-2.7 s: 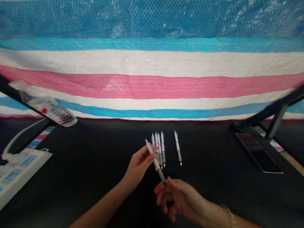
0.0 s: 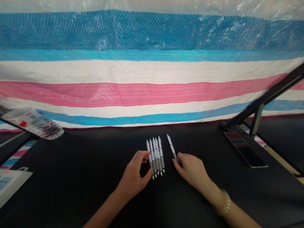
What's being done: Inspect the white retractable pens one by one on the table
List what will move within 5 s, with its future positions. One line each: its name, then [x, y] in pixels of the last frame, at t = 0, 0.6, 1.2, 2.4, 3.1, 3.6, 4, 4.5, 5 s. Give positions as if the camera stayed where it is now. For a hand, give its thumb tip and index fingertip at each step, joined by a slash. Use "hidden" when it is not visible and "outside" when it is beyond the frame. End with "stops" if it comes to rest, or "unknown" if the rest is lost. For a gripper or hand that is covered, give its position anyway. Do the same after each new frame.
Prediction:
white pen with grey grip: [173, 151] [172, 155] [168, 153] [154, 184] [151, 178] stops
left hand: [150, 167]/[152, 155] [153, 167]/[151, 152] [140, 153]/[141, 159] [151, 165]/[156, 171] [149, 160]/[152, 170] stops
right hand: [175, 159]/[180, 166] [188, 151]/[189, 165] [179, 158]/[175, 170] [162, 202]/[156, 224] [161, 188]/[154, 206] [160, 198]/[155, 201] [160, 192]/[156, 202] [160, 193]/[155, 201] [159, 206]/[162, 200]

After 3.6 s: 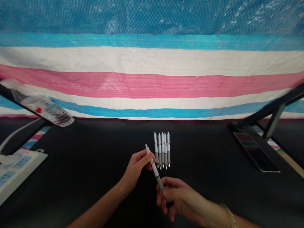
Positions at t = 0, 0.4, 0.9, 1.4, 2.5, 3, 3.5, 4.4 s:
left hand: [153, 152]/[155, 162] [153, 152]/[155, 162] [152, 152]/[155, 162] [153, 152]/[155, 162] [146, 145]/[148, 153] [158, 160]/[155, 164] [156, 161]/[155, 165] [155, 158]/[155, 163]
right hand: [163, 190]/[158, 191] [163, 184]/[159, 193] [162, 185]/[158, 192] [162, 197]/[164, 192] [161, 207]/[163, 196] [162, 200]/[166, 193] [162, 192]/[164, 195] [161, 193]/[164, 195]

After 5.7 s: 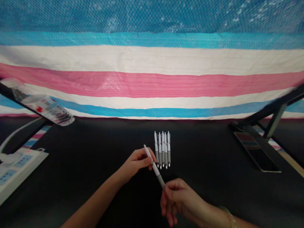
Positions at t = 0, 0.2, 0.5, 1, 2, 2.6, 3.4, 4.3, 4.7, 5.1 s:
white pen with grey grip: [156, 170] [156, 165] [153, 165] [153, 166] [151, 161] [154, 150] [156, 151] stops
left hand: [155, 158]/[155, 163] [155, 154]/[157, 156] [156, 152]/[151, 139] [156, 152]/[150, 142] [153, 149]/[147, 140] [150, 148]/[150, 141] [162, 172]/[165, 157] [163, 169]/[167, 160] stops
right hand: [162, 187]/[164, 206] [164, 181]/[158, 196] [164, 192]/[153, 191] [166, 195]/[154, 191] [166, 197]/[153, 194] [165, 196]/[155, 194] [171, 170]/[163, 152] [170, 171]/[163, 159] [170, 170]/[164, 159] [172, 163]/[169, 161]

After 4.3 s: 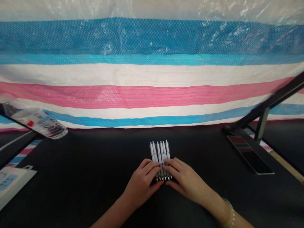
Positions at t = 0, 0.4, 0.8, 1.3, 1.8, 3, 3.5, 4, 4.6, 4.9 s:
white pen with grey grip: [153, 161] [154, 161] [154, 161] [155, 161] [156, 164] [155, 164] [154, 163] [152, 167] [151, 170] [153, 177]
left hand: [161, 179]/[164, 170] [160, 180]/[165, 171] [160, 180]/[165, 172] [157, 178]/[164, 173] [155, 175]/[162, 168] [148, 163]/[157, 156] [146, 163]/[158, 156] [146, 163]/[157, 161] [145, 165]/[152, 167] [149, 171]/[152, 164]
right hand: [168, 181]/[161, 168] [168, 181]/[161, 169] [170, 173]/[166, 171] [175, 162]/[173, 161] [174, 156]/[172, 156] [175, 153]/[174, 155] [175, 153]/[174, 156] [176, 153]/[175, 156] [167, 177]/[160, 183] [158, 197]/[150, 210]

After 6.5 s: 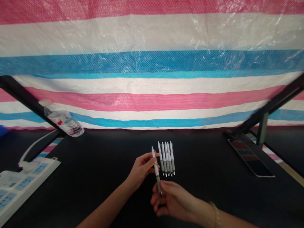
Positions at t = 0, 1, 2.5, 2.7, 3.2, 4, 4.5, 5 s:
left hand: [158, 158]/[159, 155] [157, 158]/[159, 155] [146, 148]/[147, 145] [150, 152]/[152, 150] [159, 162]/[161, 164] [155, 158]/[157, 158] stops
right hand: [160, 184]/[154, 191] [161, 185]/[159, 192] [159, 202]/[159, 201] [160, 201]/[159, 200] [161, 190]/[161, 194] [162, 186]/[159, 194] [162, 183]/[156, 195] [161, 186]/[159, 193]

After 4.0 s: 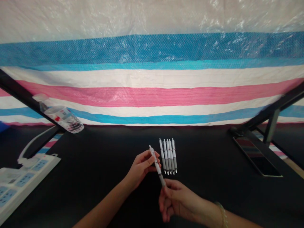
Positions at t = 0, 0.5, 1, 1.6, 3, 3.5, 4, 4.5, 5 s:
white pen with grey grip: [162, 156] [162, 156] [162, 156] [162, 156] [162, 156] [162, 156] [162, 156] [162, 155] [168, 161]
white pen with grey grip: [158, 169] [157, 168] [158, 168] [157, 167] [156, 169] [153, 159] [155, 157] [158, 157] [158, 156]
left hand: [157, 156]/[158, 157] [156, 155]/[158, 156] [157, 156]/[158, 156] [157, 156]/[158, 149] [158, 155]/[154, 146] [154, 150]/[151, 138] [148, 157]/[157, 154] [155, 164]/[162, 159] [154, 160]/[161, 154]
right hand: [164, 186]/[161, 193] [164, 182]/[157, 194] [163, 186]/[161, 192] [164, 185]/[160, 196] [165, 199]/[153, 194] [164, 205]/[154, 206] [169, 179]/[158, 173] [166, 177]/[161, 176] [174, 174]/[169, 174]

